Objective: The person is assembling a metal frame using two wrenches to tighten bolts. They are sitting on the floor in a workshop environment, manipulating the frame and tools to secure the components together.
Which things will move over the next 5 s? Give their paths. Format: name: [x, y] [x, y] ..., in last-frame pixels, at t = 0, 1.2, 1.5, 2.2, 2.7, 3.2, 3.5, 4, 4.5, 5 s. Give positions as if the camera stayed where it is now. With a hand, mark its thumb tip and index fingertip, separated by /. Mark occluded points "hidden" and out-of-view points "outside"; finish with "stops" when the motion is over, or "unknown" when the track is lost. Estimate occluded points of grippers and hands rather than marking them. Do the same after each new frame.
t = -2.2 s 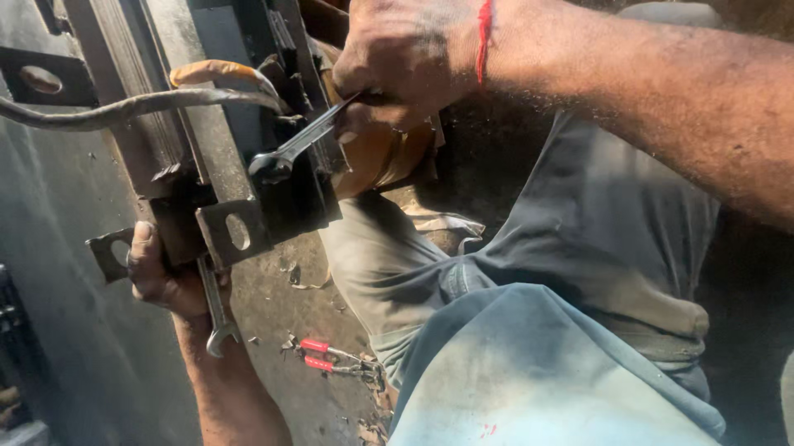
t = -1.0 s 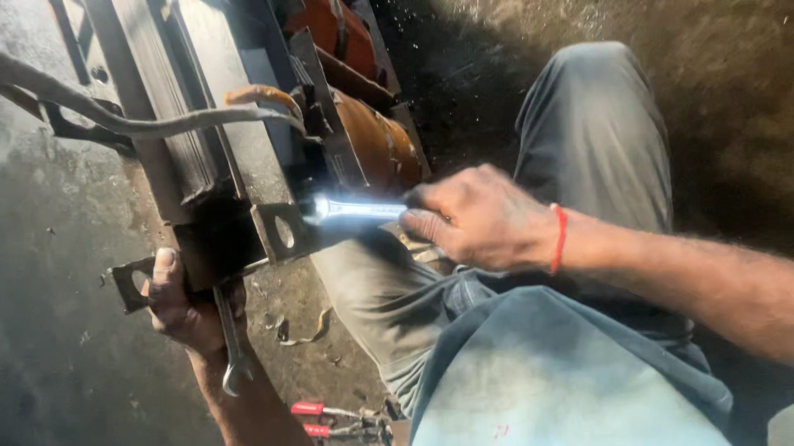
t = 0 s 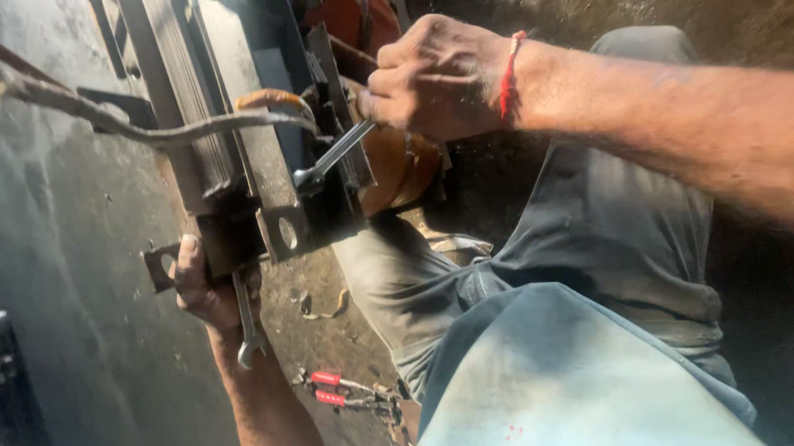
silver open-end wrench: [347, 142] [385, 178] [388, 164] [401, 165] [398, 158] [390, 152] [396, 193] [334, 217] [336, 197] [380, 246]
dull steel open-end wrench: [244, 312] [242, 306] [251, 299] [263, 302] [277, 290] [269, 285] [262, 282] [259, 284] [250, 278] [266, 292]
left hand: [179, 241]/[222, 226] [178, 235]/[214, 229] [188, 227]/[222, 237] [199, 238]/[230, 219] [214, 231]/[242, 200] [204, 225]/[231, 206] [196, 223]/[231, 207] [191, 224]/[227, 212] [185, 224]/[218, 193] [200, 237]/[228, 221]
right hand: [401, 108]/[386, 100] [413, 183]/[426, 166] [406, 175]/[430, 157] [409, 176]/[424, 152] [407, 170]/[428, 144] [407, 169]/[435, 151] [418, 200]/[427, 217] [330, 222]/[311, 260] [345, 176]/[312, 223] [379, 280]/[403, 296]

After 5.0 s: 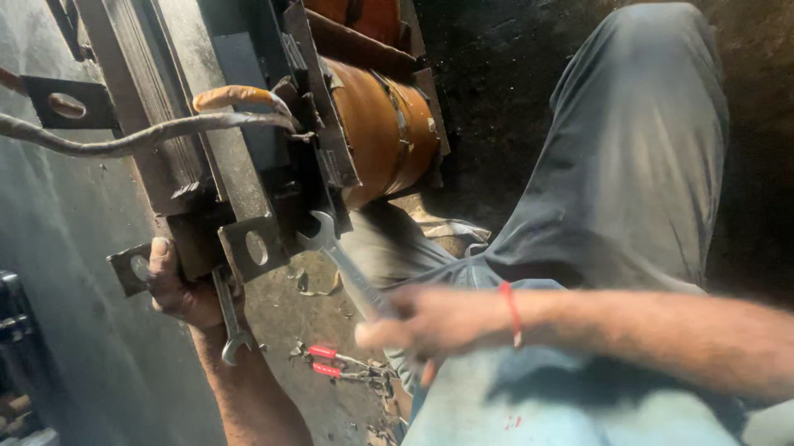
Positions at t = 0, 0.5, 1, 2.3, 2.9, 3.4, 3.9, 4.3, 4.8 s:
silver open-end wrench: [360, 285] [369, 311] [295, 259] [364, 267] [362, 256] [380, 170] [296, 311] [311, 282] [341, 244]
dull steel open-end wrench: [227, 307] [231, 314] [229, 306] [225, 319] [219, 322] [208, 308] [189, 307] [186, 309] [196, 311]
left hand: [150, 243]/[186, 224] [153, 253]/[183, 222] [158, 248]/[189, 227] [160, 251]/[212, 229] [160, 243]/[202, 216] [152, 222]/[193, 228] [108, 230]/[150, 205] [110, 232]/[157, 209] [127, 240]/[166, 209]
right hand: [353, 330]/[378, 341] [352, 343]/[361, 378] [302, 259]/[301, 324] [385, 301]/[409, 319] [389, 281]/[391, 291] [438, 202]/[454, 185] [319, 323]/[309, 362] [320, 279]/[316, 336] [371, 286]/[360, 280]

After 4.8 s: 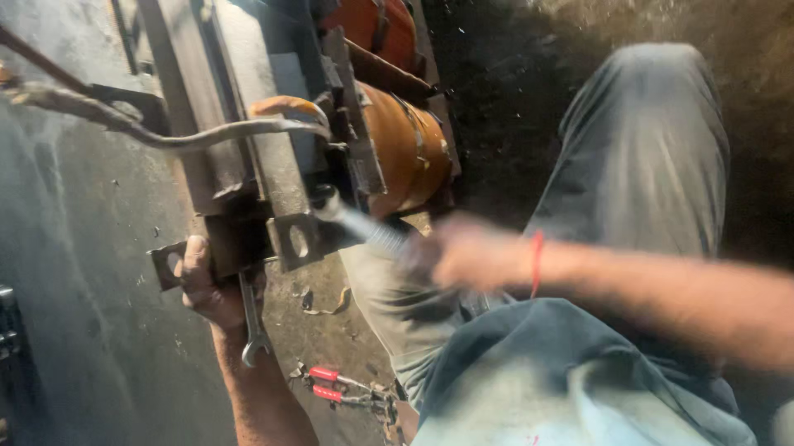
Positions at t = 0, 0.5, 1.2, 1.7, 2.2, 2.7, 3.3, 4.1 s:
silver open-end wrench: [378, 235] [410, 255] [334, 260] [343, 265] [399, 211] [396, 182] [347, 277] [385, 175]
dull steel open-end wrench: [251, 312] [245, 311] [249, 311] [250, 309] [259, 298] [254, 306] [248, 297] [249, 301]
left hand: [192, 249]/[222, 220] [174, 244]/[216, 245] [184, 249]/[227, 230] [183, 239]/[230, 234] [201, 232]/[234, 235] [188, 231]/[225, 245] [170, 231]/[212, 216] [175, 234]/[216, 233]
right hand: [410, 273]/[398, 270] [411, 289]/[438, 316] [344, 249]/[345, 303] [351, 270]/[364, 326] [434, 239]/[457, 231] [439, 205]/[449, 180] [342, 301]/[365, 337] [426, 193]/[428, 167]

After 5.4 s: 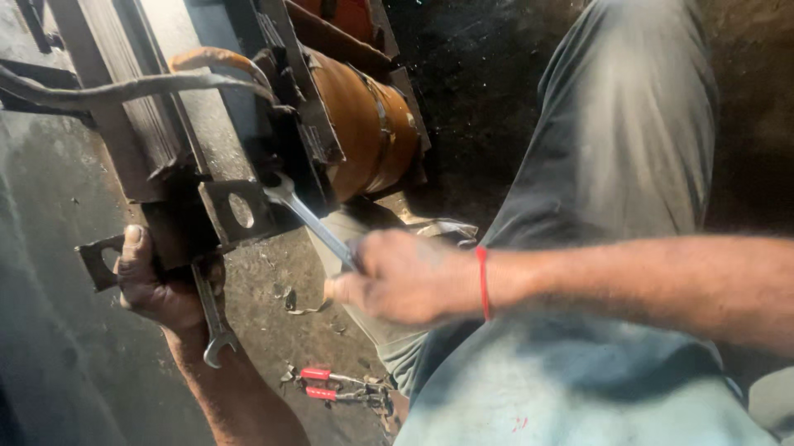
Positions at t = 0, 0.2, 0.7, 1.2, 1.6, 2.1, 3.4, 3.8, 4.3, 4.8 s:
silver open-end wrench: [330, 240] [334, 225] [378, 198] [366, 155] [349, 229] [351, 227] [359, 212] [365, 157] [351, 211] [365, 149]
dull steel open-end wrench: [207, 307] [209, 309] [206, 305] [225, 300] [213, 304] [217, 300] [202, 297] [214, 291] stops
left hand: [125, 234]/[176, 221] [128, 242]/[165, 239] [123, 235]/[176, 222] [143, 234]/[181, 225] [131, 235]/[173, 238] [136, 226]/[169, 230] [118, 220]/[154, 216] [132, 219]/[163, 221] [119, 222]/[164, 221] [129, 216]/[174, 227]
right hand: [349, 282]/[390, 299] [366, 272]/[388, 256] [412, 257]/[418, 234] [407, 164]/[404, 149] [382, 276]/[421, 271] [364, 270]/[382, 265] [400, 251]/[424, 245] [397, 183]/[423, 182] [377, 266]/[409, 265] [409, 136]/[405, 123]

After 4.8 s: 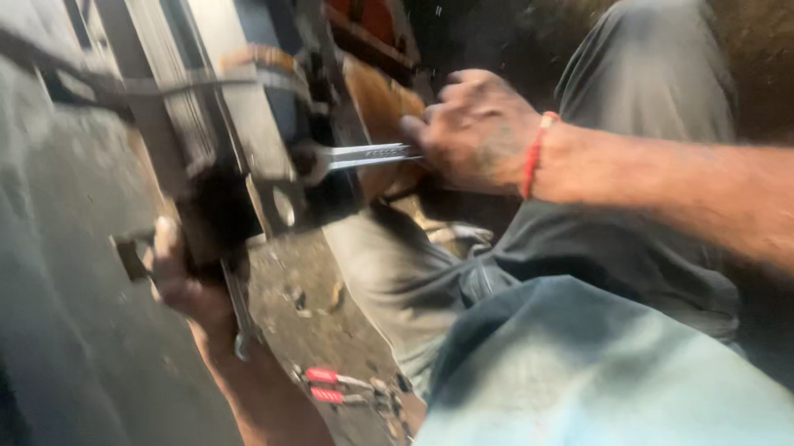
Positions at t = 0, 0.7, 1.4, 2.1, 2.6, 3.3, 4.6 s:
silver open-end wrench: [378, 154] [358, 229] [368, 225] [325, 213] [397, 165] [345, 266] [346, 251]
dull steel open-end wrench: [237, 304] [238, 307] [233, 302] [238, 310] [228, 317] [221, 306] [227, 309]
left hand: [157, 231]/[199, 239] [160, 236]/[200, 245] [153, 231]/[194, 233] [158, 238]/[192, 197] [145, 247]/[177, 246] [131, 239]/[165, 214] [142, 241]/[188, 227]
right hand: [421, 139]/[417, 126] [380, 279]/[413, 284] [382, 281]/[439, 283] [289, 249]/[306, 308] [430, 185]/[434, 162] [318, 280]/[355, 318] [350, 276]/[364, 303]

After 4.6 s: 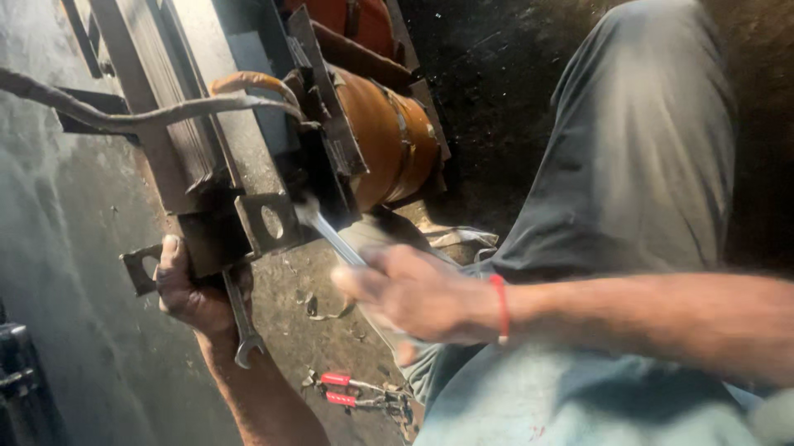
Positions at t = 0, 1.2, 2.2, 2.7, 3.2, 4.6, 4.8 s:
silver open-end wrench: [347, 254] [394, 181] [362, 241] [367, 175] [343, 273] [383, 226] [382, 174]
left hand: [163, 247]/[204, 235] [173, 238]/[210, 232] [167, 250]/[207, 242] [170, 249]/[207, 240] [176, 244]/[211, 246] [180, 247]/[206, 246] [181, 249]/[217, 247]
right hand: [351, 277]/[365, 304] [428, 193]/[443, 187] [363, 275]/[402, 279] [406, 173]/[437, 175] [337, 279]/[370, 325] [415, 263]/[404, 255] [423, 171]/[445, 164]

